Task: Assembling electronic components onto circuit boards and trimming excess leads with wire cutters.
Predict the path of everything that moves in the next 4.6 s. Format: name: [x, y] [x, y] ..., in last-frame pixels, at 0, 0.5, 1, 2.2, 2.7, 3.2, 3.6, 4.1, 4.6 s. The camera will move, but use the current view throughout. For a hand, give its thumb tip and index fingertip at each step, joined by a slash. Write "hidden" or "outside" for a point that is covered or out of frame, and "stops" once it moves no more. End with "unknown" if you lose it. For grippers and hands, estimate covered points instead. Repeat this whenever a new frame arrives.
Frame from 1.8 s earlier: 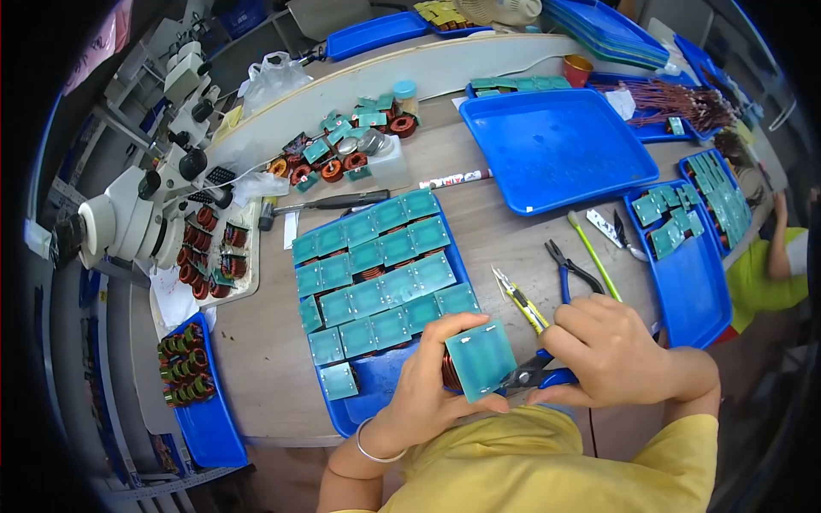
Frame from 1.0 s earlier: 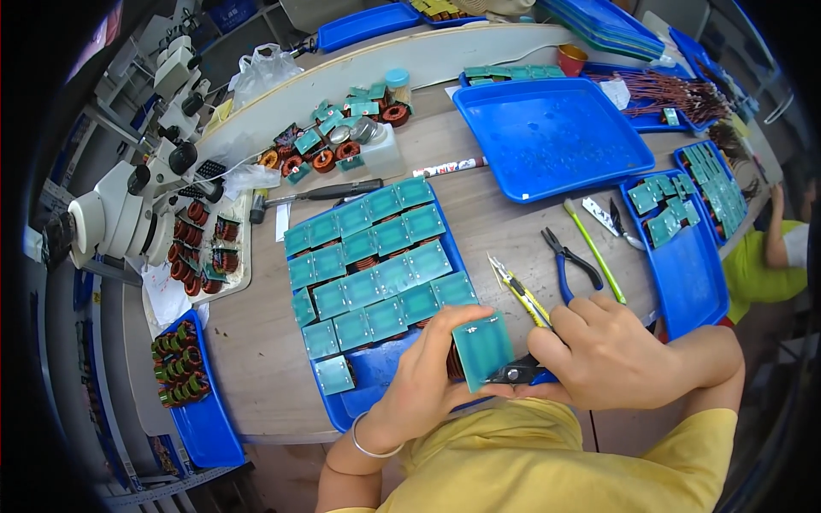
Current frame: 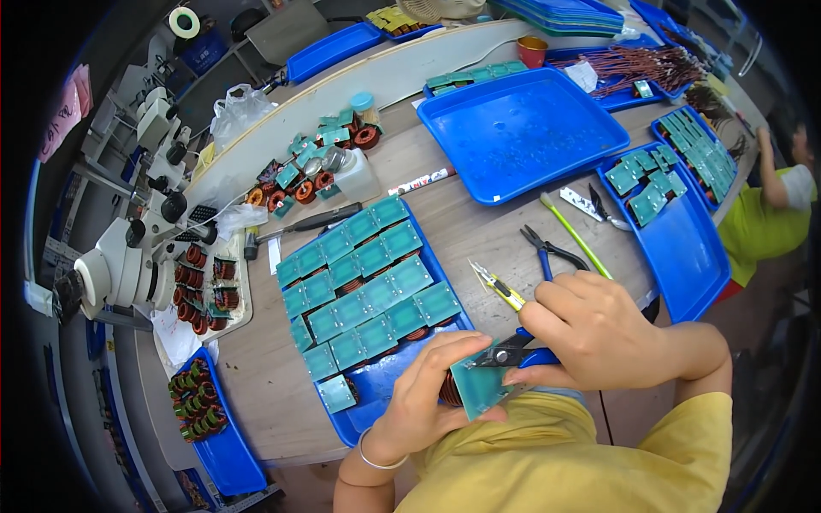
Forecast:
blue-handled wire cutters: [520, 354] [516, 352] [527, 349] [695, 244] [684, 224] [672, 206] [547, 270] [523, 248] [526, 270]
green circuit board with copper coil: [482, 381] [483, 384] [501, 375] [678, 235] [682, 187] hidden hidden hidden hidden
green circuit board with copper coil: [337, 394] [337, 394] [337, 394] [337, 394] [337, 394] [341, 416] [433, 349] [476, 316] [463, 293]
left hand: [507, 416]/[485, 338] [509, 412]/[487, 338] [519, 405]/[508, 343] [474, 356]/[453, 302] [359, 399]/[319, 380] [364, 410]/[327, 402] [449, 370]/[415, 316] [457, 334]/[467, 290] [494, 347]/[455, 266]
right hand: [510, 382]/[543, 328] [510, 376]/[542, 327] [520, 373]/[544, 337] [665, 258]/[687, 236] [689, 185]/[694, 181] [675, 210]/[662, 200] [516, 313]/[502, 261] [498, 323]/[454, 248] [479, 330]/[476, 243]

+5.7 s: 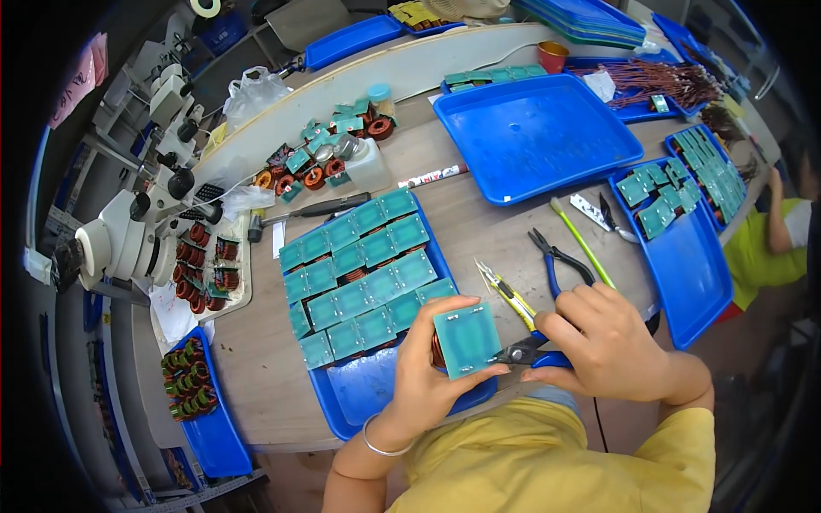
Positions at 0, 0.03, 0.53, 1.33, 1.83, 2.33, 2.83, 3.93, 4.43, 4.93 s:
blue-handled wire cutters: [534, 354] [534, 355] [535, 355] [546, 331] [545, 337] [543, 357] [541, 365] [538, 386] [564, 347] [596, 312]
green circuit board with copper coil: [467, 340] [467, 341] [471, 344] [490, 366] [499, 367] [505, 377] [498, 352] [500, 363] [493, 351] [569, 315]
left hand: [511, 373]/[465, 300] [511, 376]/[465, 301] [508, 375]/[476, 305] [519, 393]/[501, 326] [521, 393]/[514, 333] [523, 400]/[522, 342] [524, 395]/[508, 325] [523, 406]/[507, 327] [514, 387]/[496, 310] [505, 383]/[485, 295]
right hand: [528, 377]/[549, 333] [529, 378]/[551, 336] [533, 378]/[551, 335] [538, 358]/[561, 311] [533, 362]/[559, 322] [532, 380]/[564, 340] [531, 386]/[559, 346] [530, 408]/[561, 369] [533, 382]/[559, 339] [560, 347]/[584, 293]

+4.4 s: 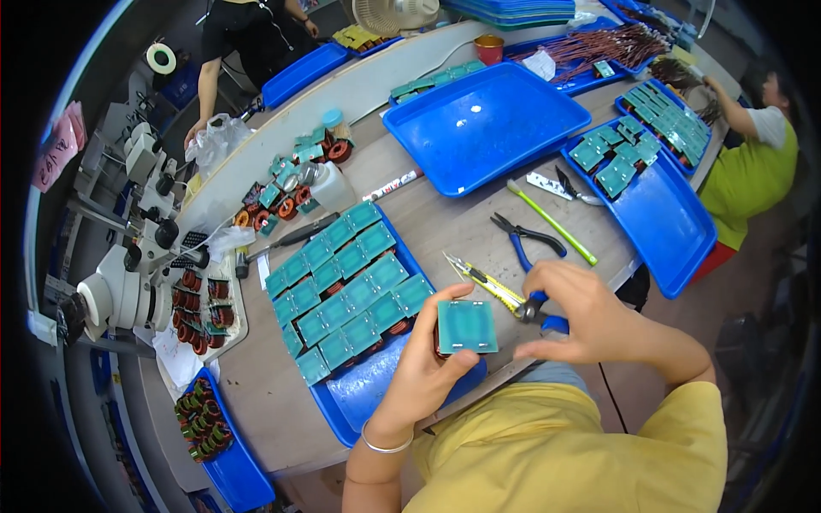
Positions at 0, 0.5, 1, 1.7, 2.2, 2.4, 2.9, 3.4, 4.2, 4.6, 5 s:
blue-handled wire cutters: [539, 312] [565, 273] [649, 197] [479, 235] [476, 234] [479, 238] [484, 248] [492, 258] [464, 275] [472, 317] [478, 322]
green circuit board with copper coil: [466, 327] [538, 281] [634, 196] stops
green circuit board with copper coil: [413, 294] [413, 294] [413, 294] [422, 289] [429, 277] [432, 278] [439, 305] [432, 294] [397, 305] [412, 324] [416, 331]
left hand: [488, 355]/[465, 290] [491, 360]/[452, 279] [408, 337]/[383, 296] [436, 318]/[409, 256] [406, 304]/[411, 267] [407, 301]/[415, 268] [405, 304]/[437, 281] [423, 320]/[424, 276] [405, 322]/[412, 274] [447, 349]/[398, 289] [448, 347]/[403, 289]
right hand: [516, 352]/[531, 305] [536, 313]/[548, 257] [627, 205]/[647, 190] [459, 275]/[465, 246] [445, 295]/[453, 242] [445, 299]/[456, 245] [454, 316]/[460, 260] [449, 319]/[464, 256] [455, 306]/[451, 260] [471, 344]/[465, 295] [484, 348]/[477, 295]

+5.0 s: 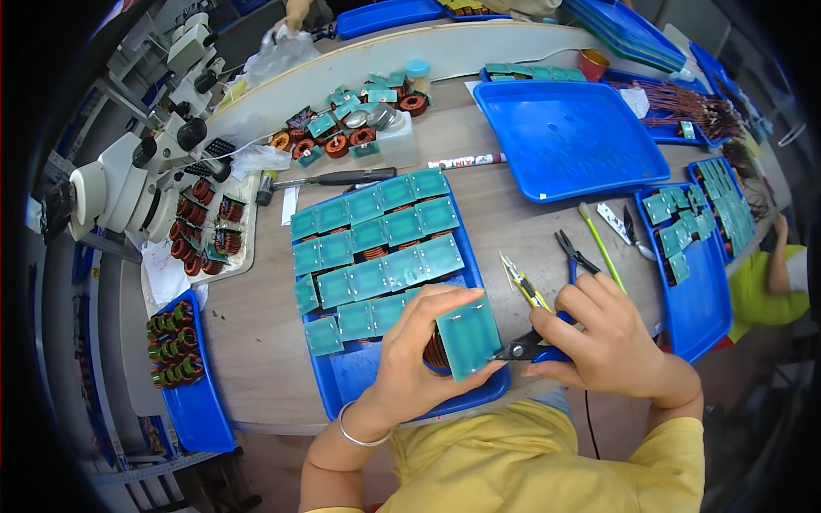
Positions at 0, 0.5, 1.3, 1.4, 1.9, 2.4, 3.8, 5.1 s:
blue-handled wire cutters: [535, 346] [537, 355] [558, 357] [557, 355] [551, 346] [545, 354] [537, 381] [581, 342]
green circuit board with copper coil: [470, 337] [497, 339] [507, 383] [506, 380] [505, 364] [507, 373] [503, 357] [510, 354]
left hand: [497, 363]/[476, 291] [509, 369]/[507, 313] [515, 404]/[532, 348] [514, 402]/[530, 347] [512, 389]/[519, 333] [512, 396]/[524, 339] [521, 404]/[505, 325] [512, 380]/[523, 335]
right hand: [530, 373]/[544, 319] [526, 376]/[544, 339] [540, 381]/[567, 339] [541, 379]/[567, 337] [534, 368]/[558, 330] [529, 377]/[558, 338] [527, 403]/[557, 370] [554, 360]/[569, 335]

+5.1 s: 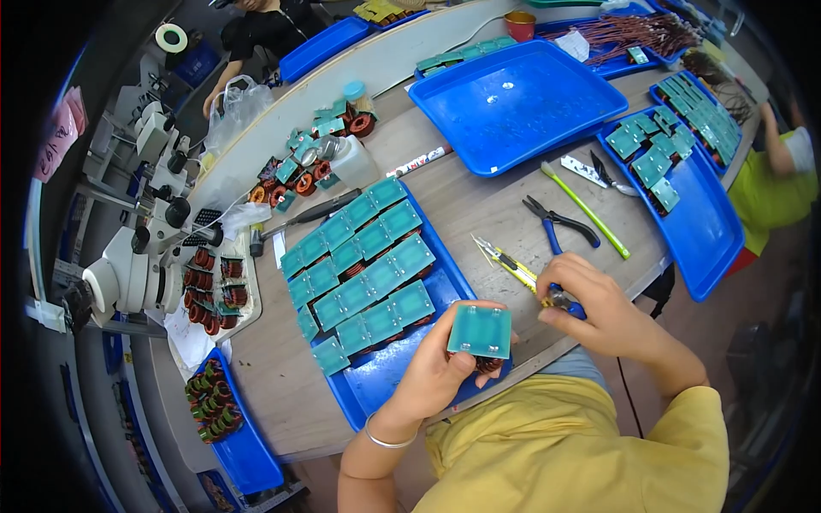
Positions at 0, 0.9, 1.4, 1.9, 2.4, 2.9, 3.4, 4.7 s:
blue-handled wire cutters: [562, 301] [639, 245] [687, 183] [537, 162] [477, 211] [485, 227] [491, 217] [470, 278]
green circuit board with copper coil: [481, 331] [614, 240] [673, 177] stops
green circuit board with copper coil: [410, 303] [410, 303] [410, 303] [425, 329] [442, 262] [434, 256] [448, 277] [390, 287]
left hand: [472, 355]/[500, 309] [495, 355]/[486, 284] [421, 326]/[400, 286] [449, 342]/[422, 309] [431, 286]/[432, 254] [431, 288]/[410, 250] [425, 296]/[442, 266] [435, 305]/[380, 254]
right hand: [539, 326]/[547, 298] [610, 270]/[622, 202] [673, 185]/[683, 176] [531, 169]/[522, 162] [458, 248]/[444, 209] [460, 280]/[443, 219] [471, 288]/[439, 216] [461, 312]/[458, 261]

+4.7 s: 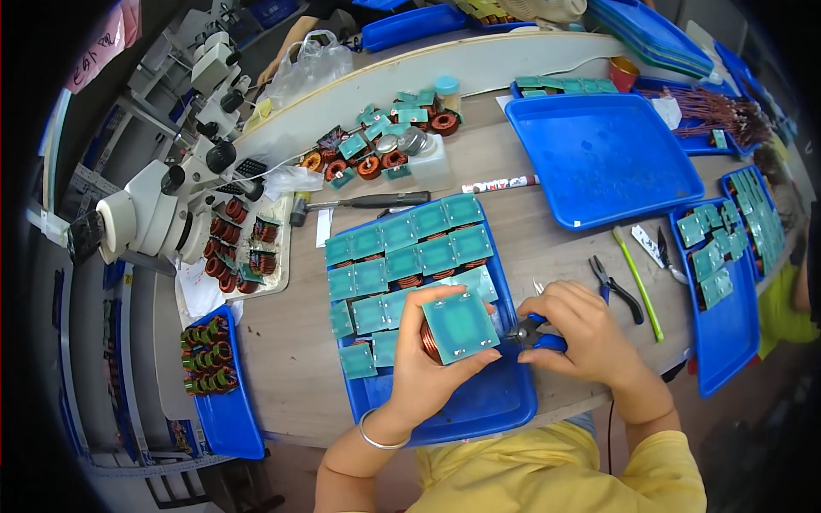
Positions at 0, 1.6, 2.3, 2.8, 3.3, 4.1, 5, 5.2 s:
blue-handled wire cutters: [535, 333] [555, 377] [563, 414] [564, 413] [559, 409] [583, 387] [572, 378] [576, 386]
green circuit board with copper coil: [460, 326] [519, 364] [538, 403] [538, 403] [537, 400] [541, 420] [539, 406] [544, 416]
left hand: [501, 356]/[457, 285] [534, 392]/[522, 333] [541, 431]/[544, 360] [541, 435]/[545, 361] [539, 427]/[542, 360] [536, 438]/[552, 379] [531, 430]/[545, 372] [538, 430]/[553, 378]
right hand: [515, 362]/[529, 314] [542, 399]/[563, 365] [544, 436]/[577, 398] [544, 435]/[580, 400] [542, 427]/[573, 397] [564, 406]/[596, 373] [557, 398]/[587, 370] [556, 408]/[589, 375]

